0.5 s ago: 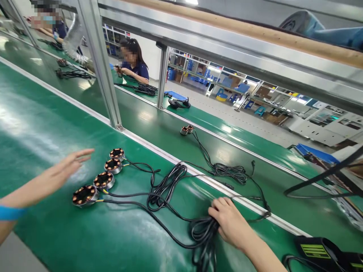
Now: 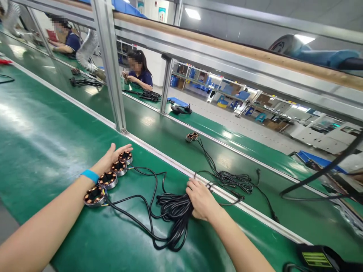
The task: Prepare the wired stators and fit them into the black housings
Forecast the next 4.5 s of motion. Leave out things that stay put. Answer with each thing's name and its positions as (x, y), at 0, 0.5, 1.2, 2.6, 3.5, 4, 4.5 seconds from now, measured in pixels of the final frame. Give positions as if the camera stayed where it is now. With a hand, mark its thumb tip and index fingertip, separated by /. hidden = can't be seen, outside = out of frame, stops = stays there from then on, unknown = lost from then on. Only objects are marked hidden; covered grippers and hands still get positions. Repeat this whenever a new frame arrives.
copper-wound stator with cable: (95, 196) (139, 203) (153, 208) stops
copper-wound stator with cable: (108, 180) (153, 192) (169, 202) stops
copper-wound stator with cable: (119, 168) (165, 184) (185, 201) stops
copper-wound stator with cable: (125, 158) (173, 174) (184, 187) stops
pair of wired stators: (192, 138) (192, 138) (192, 138) (219, 148) (226, 171) (208, 181) (201, 182)
bundle of black cables: (179, 215) hidden hidden hidden outside stops
coiled black cables: (172, 202) hidden hidden hidden outside stops
coiled black cables with plugs: (235, 181) (235, 181) (235, 181) (262, 181) (261, 218) outside outside
left hand: (115, 141)/(131, 146) (173, 163)/(181, 167) (198, 159)/(195, 151) (199, 166)/(198, 158) (219, 177)/(225, 170) (202, 189)/(207, 179) (188, 174)/(190, 167)

